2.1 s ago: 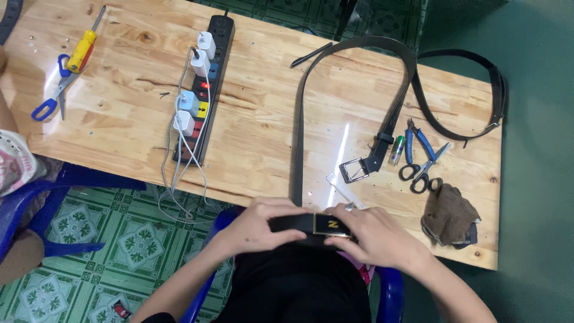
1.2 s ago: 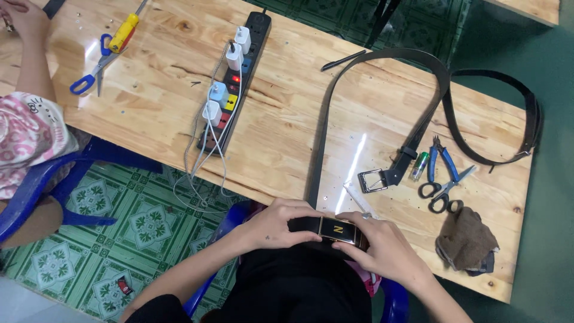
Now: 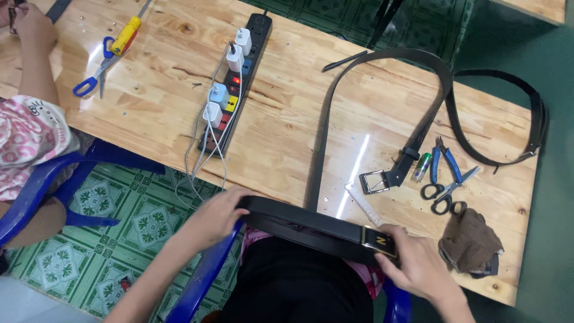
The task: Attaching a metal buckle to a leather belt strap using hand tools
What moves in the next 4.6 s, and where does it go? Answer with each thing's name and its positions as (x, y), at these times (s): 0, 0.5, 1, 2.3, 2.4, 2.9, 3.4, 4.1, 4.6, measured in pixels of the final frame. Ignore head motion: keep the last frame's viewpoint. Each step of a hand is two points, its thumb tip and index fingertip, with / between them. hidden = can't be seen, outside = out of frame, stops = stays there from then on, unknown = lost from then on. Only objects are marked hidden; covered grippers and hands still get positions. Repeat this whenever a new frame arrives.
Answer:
black leather belt with gold N buckle: (318, 223) (326, 248) (320, 215) (364, 224) (370, 225) (365, 226) (352, 230) (340, 232) (344, 232)
left hand: (249, 212)/(254, 196) (322, 271)/(321, 226) (239, 224)/(244, 199) (342, 227)/(363, 206) (348, 229)/(365, 208) (349, 232)/(362, 212) (342, 237)/(360, 218) (348, 249)/(360, 214) (336, 243)/(349, 214)
right hand: (376, 253)/(380, 230) (337, 264)/(340, 234) (400, 258)/(403, 229) (407, 244)/(409, 226) (405, 246)/(409, 228) (390, 253)/(397, 230) (375, 248)/(381, 228) (350, 247)/(353, 225) (352, 249)/(357, 224)

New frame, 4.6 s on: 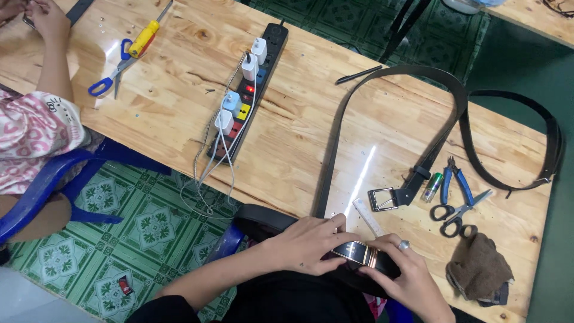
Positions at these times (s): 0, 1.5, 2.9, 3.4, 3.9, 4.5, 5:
black leather belt with gold N buckle: (352, 252) (337, 262) (303, 258) (323, 317) (364, 282) (360, 265) (343, 253)
left hand: (343, 263)/(358, 234) (266, 272)/(265, 237) (143, 225)/(162, 188) (290, 311)/(312, 257) (378, 318)/(382, 280) (368, 300)/(368, 260) (317, 271)/(319, 227)
right hand: (360, 271)/(366, 245) (462, 290)/(469, 276) (533, 300)/(533, 301) outside/(447, 315) (364, 322)/(384, 267) (365, 282)/(376, 257) (376, 290)/(389, 261)

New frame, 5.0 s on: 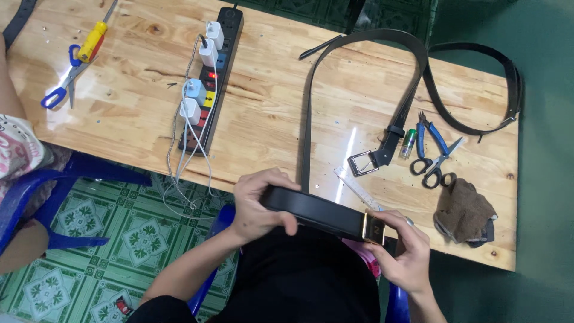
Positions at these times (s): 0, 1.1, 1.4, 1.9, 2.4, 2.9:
black leather belt with gold N buckle: (325, 214) (318, 184) (336, 227) (312, 192) (348, 230) (341, 241)
left hand: (299, 232)/(295, 191) (224, 147)/(235, 134) (274, 206)/(306, 170) (237, 181)/(236, 141) (265, 217)/(296, 170) (265, 154)/(281, 129)
right hand: (363, 244)/(372, 215) (379, 243)/(394, 217) (370, 263)/(381, 230) (376, 254)/(386, 222) (420, 275)/(411, 239) (446, 258)/(448, 228)

